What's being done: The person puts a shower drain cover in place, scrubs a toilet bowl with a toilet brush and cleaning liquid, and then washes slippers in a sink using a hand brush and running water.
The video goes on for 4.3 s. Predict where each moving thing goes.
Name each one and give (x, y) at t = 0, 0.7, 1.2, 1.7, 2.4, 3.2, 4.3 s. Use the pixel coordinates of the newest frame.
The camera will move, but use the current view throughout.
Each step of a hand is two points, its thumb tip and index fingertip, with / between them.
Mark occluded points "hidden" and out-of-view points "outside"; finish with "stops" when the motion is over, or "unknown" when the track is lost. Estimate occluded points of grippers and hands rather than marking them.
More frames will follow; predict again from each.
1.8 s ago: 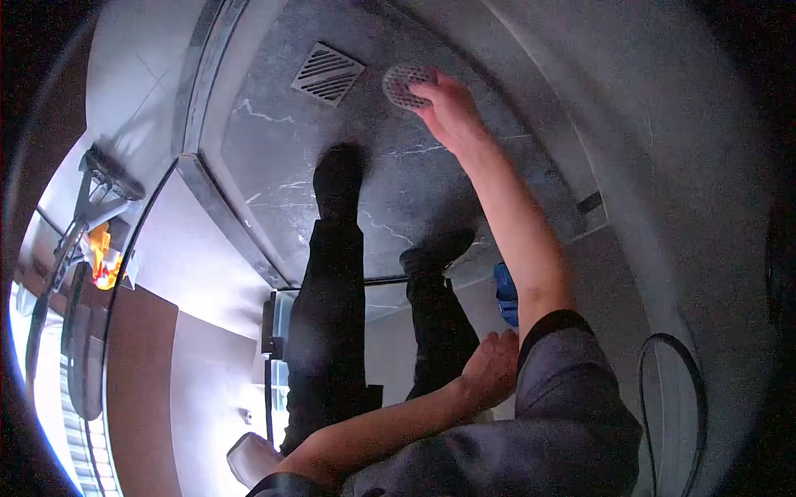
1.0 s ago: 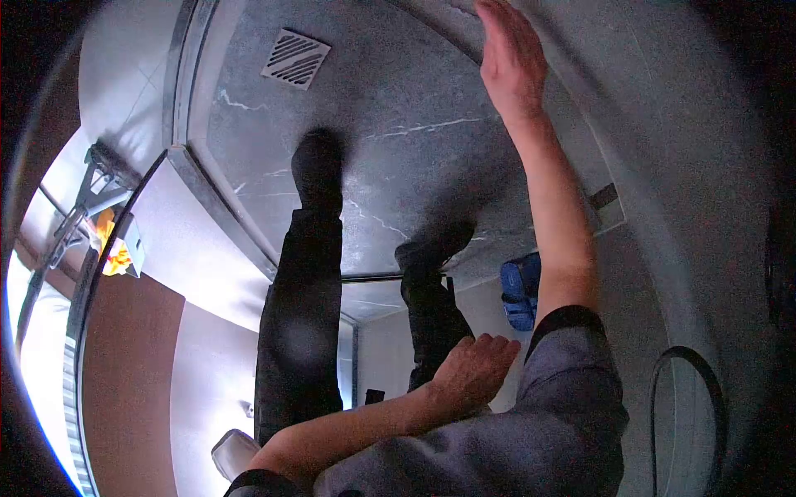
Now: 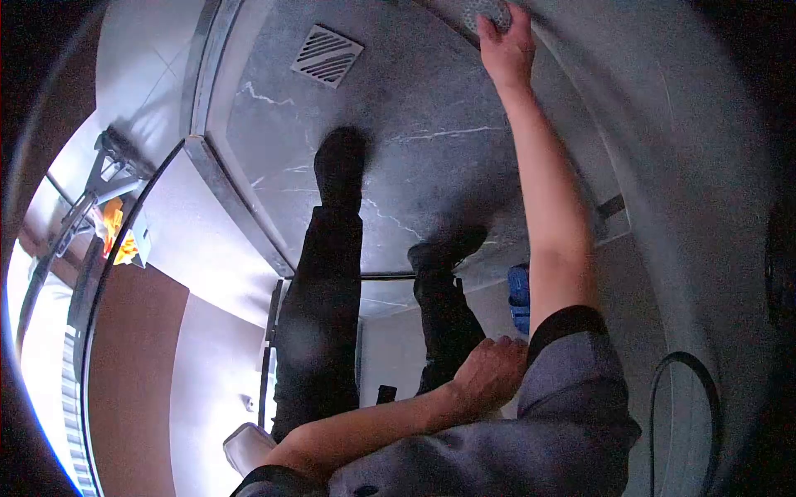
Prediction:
round perforated drain strainer: (486, 15) (331, 63) stops
square slotted drain cover: (611, 206) (611, 206) (611, 206) (611, 206) (617, 207) (616, 205) (549, 233)
left hand: (513, 370)/(515, 356) (498, 399)/(503, 388) (485, 425)/(496, 405) (487, 420)/(496, 400) (493, 412)/(500, 390) (488, 408)/(494, 389) (491, 403)/(497, 384)
right hand: (478, 21)/(504, 9) (536, 162)/(533, 159) (621, 212)/(623, 205) (599, 206)/(607, 196) (628, 211)/(627, 211) (629, 213)/(629, 209) (619, 212)/(615, 215)

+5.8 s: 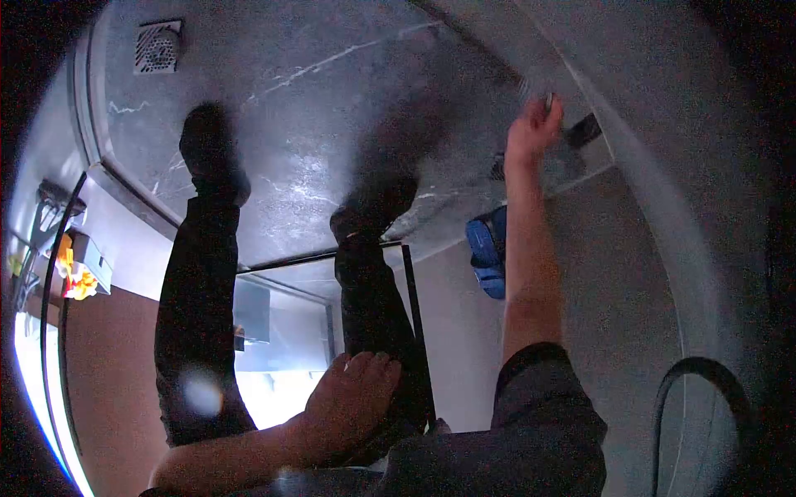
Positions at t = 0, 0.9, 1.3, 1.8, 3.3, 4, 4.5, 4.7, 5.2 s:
round drain strainer: (536, 98) (502, 164) (502, 164) (502, 164) hidden hidden hidden hidden hidden
white spray bottle with red nozzle: hidden hidden hidden hidden (79, 260) (79, 260) (78, 262) (76, 261) (80, 316)
white toilet brush: hidden hidden hidden hidden (60, 241) (60, 241) (61, 233) (58, 250) (57, 304)
left hand: (382, 397)/(389, 366) (398, 358)/(405, 327) (348, 341)/(350, 327) (228, 472)/(187, 437) (205, 419)/(208, 410) (92, 328)/(93, 320) (82, 268)/(76, 266) (79, 267)/(74, 266) (80, 323)/(82, 320)
right hand: (532, 98)/(550, 90) (519, 188)/(512, 187) (404, 241)/(404, 245) (403, 386)/(413, 361) (70, 392)/(71, 386) (51, 274)/(52, 269) (54, 239)/(52, 231) (52, 258)/(50, 250) (58, 312)/(57, 310)

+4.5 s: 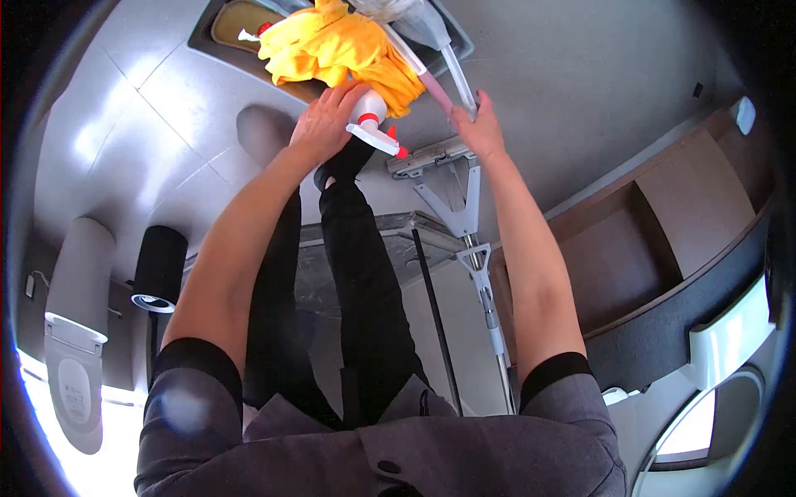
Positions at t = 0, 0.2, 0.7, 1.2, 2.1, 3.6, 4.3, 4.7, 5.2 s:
white spray bottle with red nozzle: (369, 114) (375, 111) (316, 195) (351, 121) (316, 146) hidden hidden hidden hidden
white toilet brush: (444, 50) (448, 44) (462, 88) outside (448, 121) (43, 338) (67, 295) (72, 295) (80, 316)
toilet cleaner bottle with red cap: (266, 30) (266, 30) (266, 30) (266, 30) (216, 122) (82, 357) (81, 336) (110, 372) (128, 382)
yellow cleaning cloth: (333, 47) (333, 47) (333, 47) (305, 51) (346, 76) stops
left hand: (353, 126)/(367, 84) (364, 125)/(374, 86) (320, 228)/(281, 179) (324, 151)/(331, 116) (237, 130)/(199, 86) (72, 367)/(74, 355) (76, 353)/(85, 344) (103, 386)/(109, 374) (117, 393)/(123, 383)
right hand: (462, 106)/(473, 101) (467, 107)/(478, 106) (445, 197)/(451, 203) (274, 23)/(343, 10) (385, 260)/(396, 251) (53, 383)/(56, 378) (62, 323)/(62, 314) (70, 327)/(69, 315) (82, 348)/(79, 334)

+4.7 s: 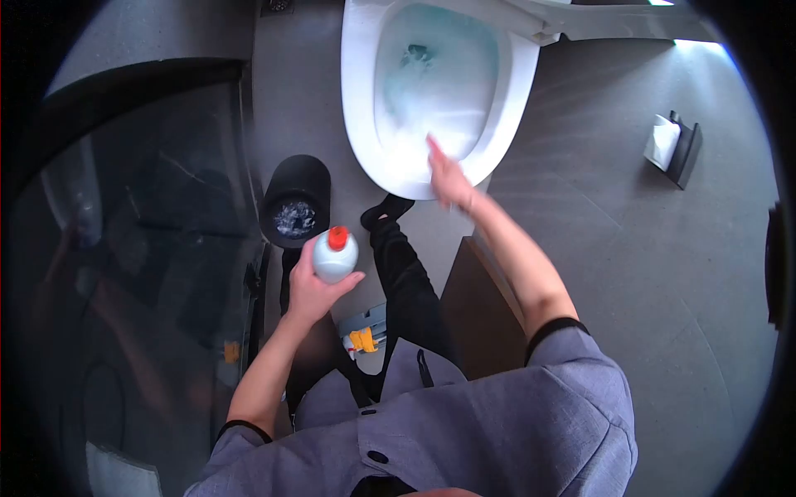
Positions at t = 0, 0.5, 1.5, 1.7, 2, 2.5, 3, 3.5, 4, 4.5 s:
white toilet brush: (419, 118) (399, 129) (413, 153) (397, 81) (422, 139) (473, 92) (387, 74) (443, 84) (387, 74) (461, 65)
toilet cleaner bottle with red cap: (335, 255) (285, 271) (283, 221) (290, 212) (335, 252) (327, 276) (299, 307) (296, 307) (287, 314) (296, 316)
left hand: (360, 277)/(329, 235) (319, 286)/(290, 256) (281, 239)/(277, 212) (286, 229)/(279, 211) (326, 271)/(326, 246) (331, 291)/(321, 262) (311, 319)/(295, 288) (312, 320)/(294, 288) (302, 326)/(285, 293) (310, 329)/(293, 298)
right hand: (432, 159)/(432, 139) (405, 173)/(407, 147) (421, 172)/(424, 204) (402, 104)/(394, 133) (431, 159)/(426, 176) (476, 108)/(464, 119) (405, 74)/(397, 97) (444, 90)/(440, 111) (435, 49)/(449, 67) (469, 48)/(475, 58)

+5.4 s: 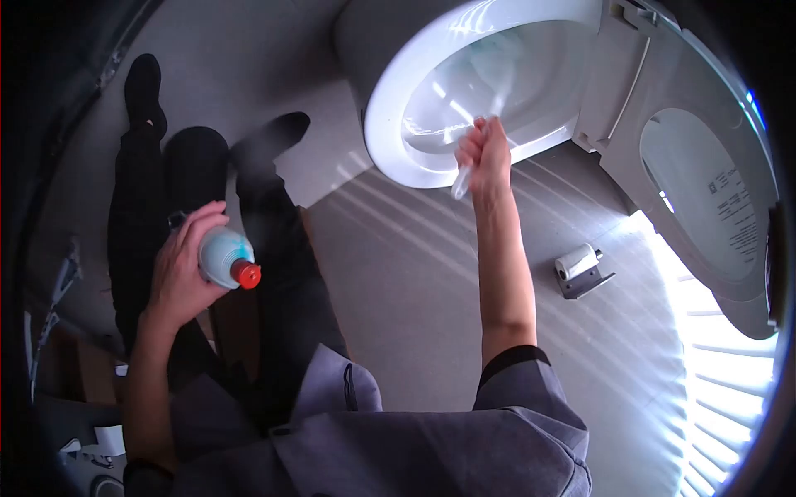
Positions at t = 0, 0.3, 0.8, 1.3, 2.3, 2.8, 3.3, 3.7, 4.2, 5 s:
white toilet brush: (500, 97) (538, 74) (545, 144) (521, 158) (425, 166) (498, 211) (499, 211) (473, 80) (545, 107) (453, 177)
toilet cleaner bottle with red cap: (228, 258) (221, 269) (175, 289) (238, 338) (243, 363) (350, 374) (308, 366) (226, 264) (391, 316) (492, 447)
left hand: (231, 274)/(223, 217) (222, 285)/(218, 237) (184, 303)/(170, 258) (243, 346)/(240, 311) (252, 372)/(254, 336) (342, 376)/(382, 346) (296, 380)/(387, 295) (240, 307)/(282, 159) (355, 349)/(470, 210) (398, 435)/(624, 266)
right hand: (493, 120)/(478, 123) (532, 83)/(511, 94) (532, 171)/(509, 182) (524, 193)/(513, 203) (430, 219)/(435, 224) (484, 236)/(484, 241) (496, 238)/(490, 248) (462, 88)/(437, 91) (536, 105)/(529, 96) (455, 195)/(432, 232)

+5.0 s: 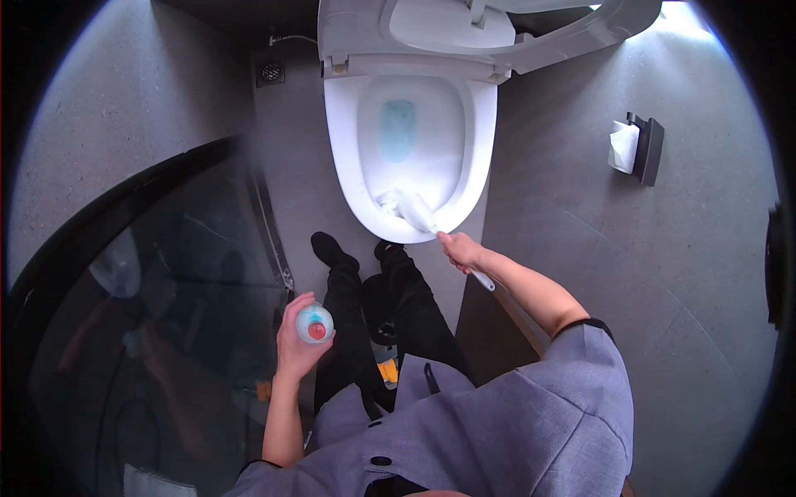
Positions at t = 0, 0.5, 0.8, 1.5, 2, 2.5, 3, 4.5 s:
white toilet brush: (429, 226) (452, 122) (443, 118) (409, 138) (517, 109) (563, 10) (456, 115) (549, 215)
toilet cleaner bottle with red cap: (313, 324) (311, 327) (319, 326) (341, 323) (379, 327) (375, 348) (343, 354) (415, 307)
white toilet seat: (491, 22) (491, 22) (491, 22) (491, 22) (491, 22) (491, 22) (491, 22) (436, 178)
left hand: (330, 334)/(311, 300) (326, 337)/(307, 304) (332, 336)/(316, 302) (352, 336)/(336, 303) (390, 338)/(380, 302) (386, 360)/(375, 324) (358, 362)/(337, 331) (412, 330)/(417, 295)
right hand: (439, 232)/(447, 258) (433, 111)/(443, 121) (434, 107)/(432, 120) (409, 150)/(403, 161) (523, 126)/(525, 138) (573, 60)/(573, 75) (468, 141)/(481, 147) (550, 241)/(537, 243)

